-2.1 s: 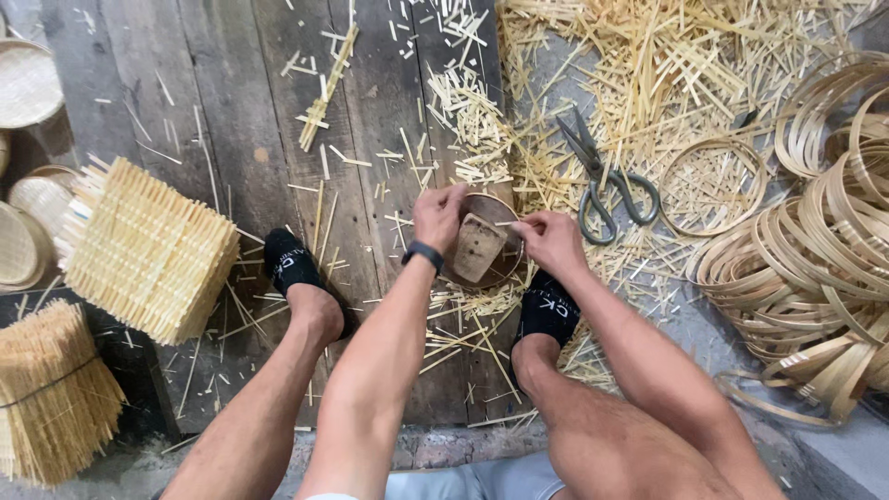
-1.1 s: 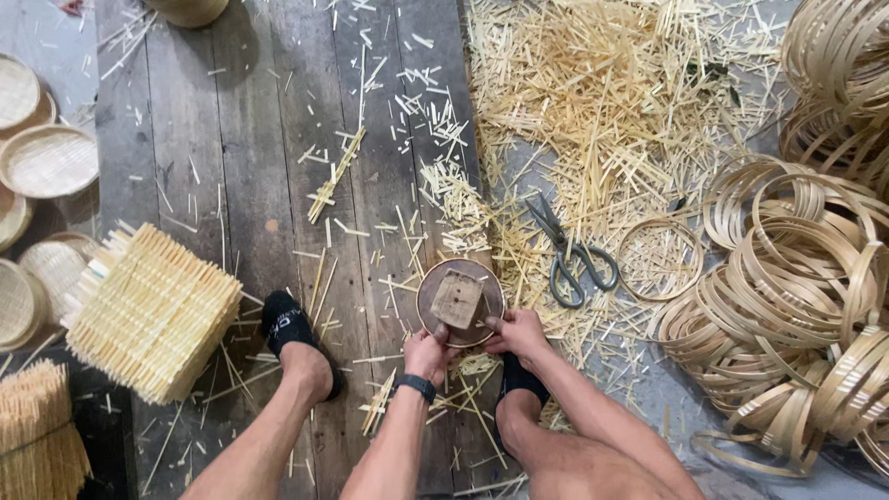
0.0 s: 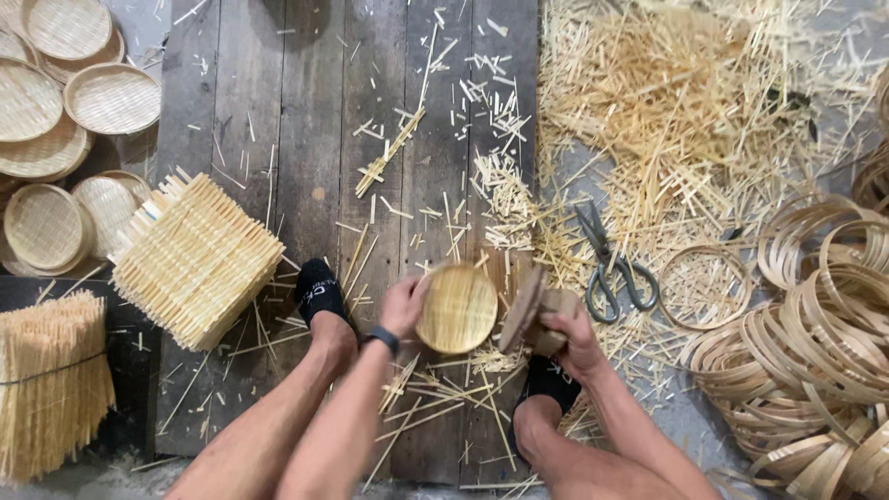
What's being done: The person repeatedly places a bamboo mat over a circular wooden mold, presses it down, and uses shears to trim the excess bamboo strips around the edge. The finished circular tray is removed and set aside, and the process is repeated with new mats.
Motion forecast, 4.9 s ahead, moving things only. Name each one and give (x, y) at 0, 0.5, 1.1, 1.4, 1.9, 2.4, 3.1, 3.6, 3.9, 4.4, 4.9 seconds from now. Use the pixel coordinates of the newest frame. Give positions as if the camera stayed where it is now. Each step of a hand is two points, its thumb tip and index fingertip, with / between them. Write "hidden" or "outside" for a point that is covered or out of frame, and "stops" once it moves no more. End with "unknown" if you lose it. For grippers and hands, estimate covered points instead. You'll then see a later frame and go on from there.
round wooden mold with block handle: (535, 314) (532, 322) (465, 292) (463, 290) (463, 290) (463, 290) (463, 290) hidden hidden hidden hidden
woven bamboo mat: hidden hidden hidden (204, 240) (273, 233) (273, 240) (290, 180) (466, 291) (468, 295) (464, 298) (456, 303)
small stack of woven bamboo mats: (197, 258) (197, 258) (197, 258) (199, 245) (268, 242) (268, 248) (263, 264) stops
left hand: (430, 274)/(429, 273) (487, 265)/(493, 271) (303, 259)/(276, 226) (244, 281)/(219, 259) (312, 274)/(274, 248) (234, 267)/(228, 273) (229, 198)/(233, 203) (428, 295)/(413, 269) (425, 298)/(401, 273) (455, 339)/(477, 306) (445, 354)/(469, 316)
right hand: (544, 320)/(537, 296) (544, 324)/(543, 300) (502, 304)/(496, 309) (508, 313)/(503, 324) (522, 313)/(511, 319) (522, 318)/(512, 326) (539, 301)/(529, 301) (506, 300)/(517, 289) (504, 308)/(507, 296) (501, 311)/(505, 300) (650, 314)/(666, 311)

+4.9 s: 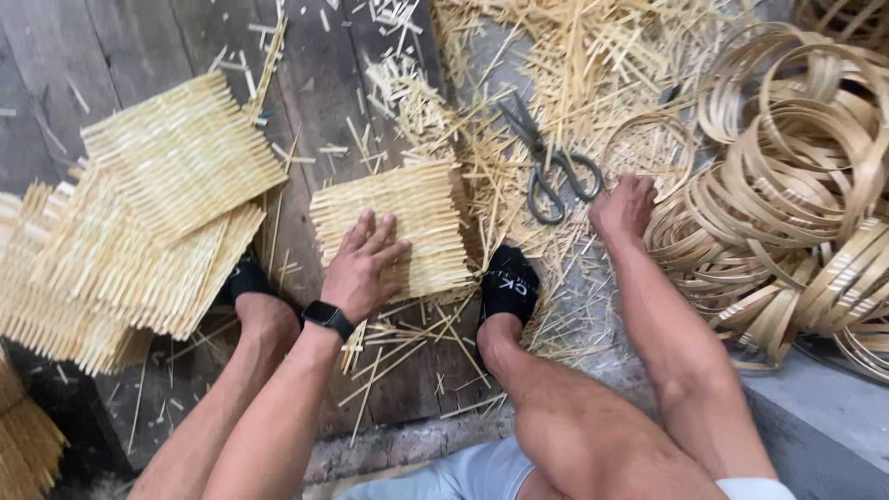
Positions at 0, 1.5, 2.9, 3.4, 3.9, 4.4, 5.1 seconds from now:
woven bamboo mat: (392, 233) (382, 227) (382, 227) (382, 227) (382, 227) (382, 227) (399, 204)
thin bamboo hoop: (649, 158) (407, 400) (377, 230) (381, 234) (378, 237) (377, 237) (378, 225)
left hand: (393, 289)/(408, 244) (352, 187)/(384, 259) (334, 204)/(322, 199) (347, 224)/(339, 217) (352, 224)/(340, 217) (353, 226)/(345, 219) (380, 174)/(383, 166)
right hand: (597, 193)/(613, 185) (405, 260)/(387, 252) (441, 189)/(448, 174) (442, 198)/(447, 188) (438, 192)/(440, 183) (437, 190)/(440, 178) (392, 273)/(371, 234)

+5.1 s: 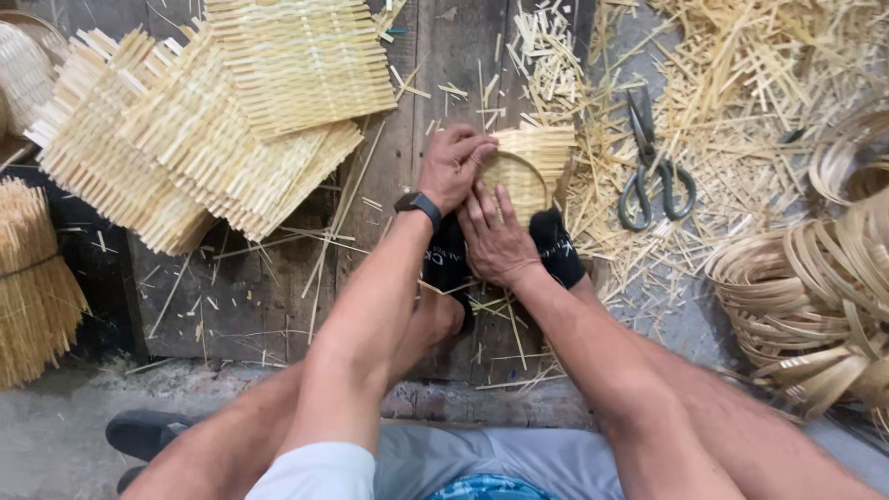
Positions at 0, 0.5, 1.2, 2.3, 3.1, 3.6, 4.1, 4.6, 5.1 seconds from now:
round wooden mold with block handle: hidden hidden (500, 159) (507, 191) (514, 194) (516, 205) (510, 199) stops
metal shears: (650, 162) (650, 162) (650, 162) (576, 244) (590, 201) (577, 191) (576, 189) (585, 191) (590, 183)
woven bamboo mat: (511, 178) (497, 201) (525, 189) (516, 187) (520, 187) (518, 197) stops
left hand: (496, 141)/(498, 133) (492, 140)/(489, 144) (498, 205)/(502, 192) (517, 225)/(496, 158) (526, 221)/(495, 160) (504, 240)/(532, 174) (525, 226)/(513, 173) (524, 234)/(485, 168) (518, 227)/(529, 165)
right hand: (463, 242)/(457, 198) (502, 144)/(498, 141) (693, 223)/(690, 220) (545, 247)/(555, 257) (592, 209)/(616, 202) (594, 208)/(618, 198) (590, 202)/(607, 197) (593, 196)/(613, 198) (606, 199)/(614, 191)

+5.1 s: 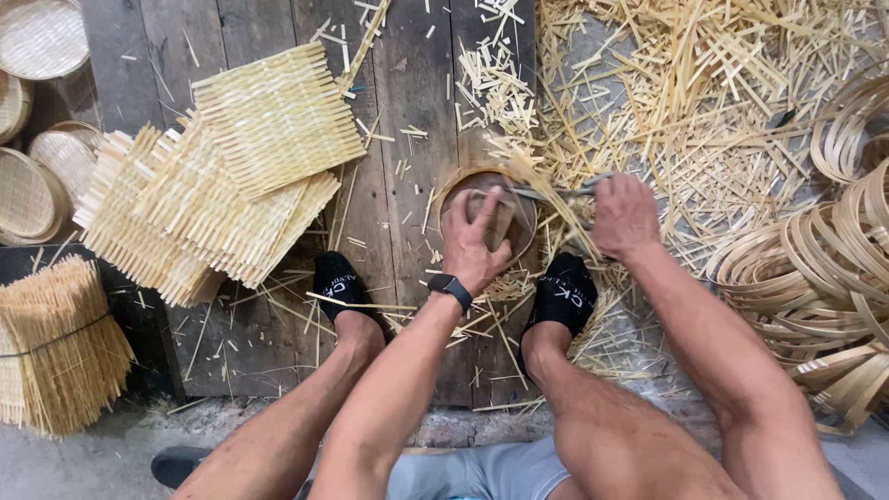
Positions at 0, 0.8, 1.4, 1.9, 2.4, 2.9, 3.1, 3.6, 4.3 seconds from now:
round wooden mold with block handle: (488, 218) (489, 217) (485, 220) (485, 221) (482, 224) (487, 233) (491, 236) (496, 232) (492, 221)
metal shears: (572, 193) (571, 203) (563, 203) (559, 210) (626, 205) (617, 195) stops
left hand: (503, 245)/(500, 184) (514, 242)/(478, 184) (489, 258)/(505, 198) (479, 260)/(512, 208) (462, 180)/(451, 173) (475, 186)/(471, 179) (482, 185)/(479, 180) (449, 181)/(446, 181) (472, 243)/(477, 238)
right hand: (597, 206)/(604, 197) (578, 218)/(606, 204) (593, 209)/(603, 209) (581, 218)/(600, 214) (611, 240)/(635, 201) (552, 216)/(554, 226) (546, 222)/(552, 204) (535, 234)/(541, 231) (528, 248)/(526, 248)

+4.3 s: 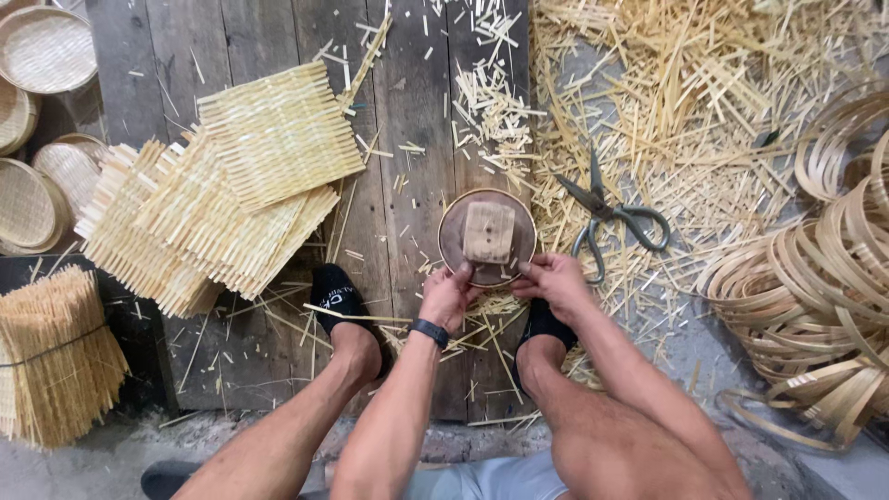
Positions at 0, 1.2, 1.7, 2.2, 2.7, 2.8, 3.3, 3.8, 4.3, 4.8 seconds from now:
round wooden mold with block handle: (488, 236) (551, 260) (486, 216) (512, 228) hidden hidden hidden hidden hidden hidden
woven bamboo mat: (486, 237) (412, 68) hidden hidden hidden hidden hidden hidden hidden hidden
woven bamboo mat: (281, 135) (281, 135) (277, 110) (397, 158) (472, 224) stops
thin bamboo hoop: (486, 237) (412, 68) hidden hidden hidden hidden hidden hidden hidden hidden
thin bamboo hoop: hidden hidden hidden hidden hidden hidden hidden hidden (561, 266) (526, 301)
left hand: (467, 257)/(473, 252) (401, 147)/(375, 142) (286, 135)/(287, 135) (391, 204)/(385, 187) (478, 293)/(486, 273) (481, 285)/(484, 262) (423, 227)/(418, 222) (381, 226)/(361, 213) (538, 216)/(538, 199) (473, 180)/(494, 247)
right hand: (523, 262)/(520, 263) (565, 257)/(553, 243) (503, 233)/(505, 206) (559, 228)/(546, 224) (533, 218)/(523, 218) (521, 223)/(524, 211) (516, 223)/(522, 213) (886, 232)/outside (616, 223)/(608, 203) (503, 255)/(493, 234)

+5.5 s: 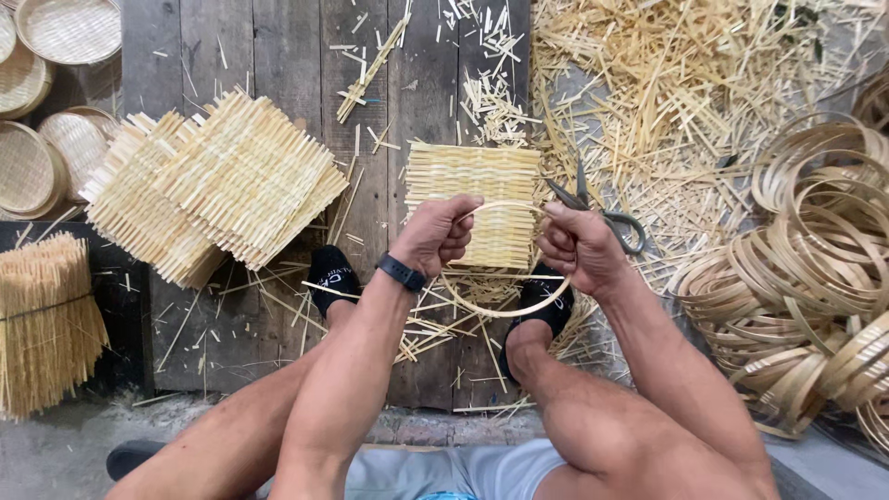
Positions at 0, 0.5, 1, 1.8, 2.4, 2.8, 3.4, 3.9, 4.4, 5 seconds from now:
metal shears: (590, 206) (590, 206) (590, 206) (590, 206) (590, 206) (590, 206) (590, 206) (590, 206) (589, 216) (612, 212)
woven bamboo mat: (474, 203) (474, 203) (474, 203) (474, 203) (474, 203) (483, 180) (465, 204) (466, 211) (468, 213) (475, 205)
thin bamboo hoop: (506, 258) (486, 221) (472, 211) (469, 209) (473, 203) (485, 201) (474, 212) (470, 214) hidden hidden
left hand: (473, 198)/(461, 218) (433, 183)/(438, 187) (429, 200)/(423, 197) (427, 195)/(422, 190) (431, 193)/(424, 188) (475, 157)/(477, 152) (470, 154)/(469, 159) (484, 174)/(478, 158) (460, 271)/(451, 242) (486, 242)/(474, 176)
right hand: (556, 207)/(566, 237) (553, 212)/(551, 204) (519, 204)/(525, 196) (507, 192)/(515, 183) (511, 191)/(519, 182) (448, 249)/(453, 192) (475, 158)/(477, 157) (574, 149)/(571, 145) (575, 252)/(610, 217) (589, 238)/(600, 242)

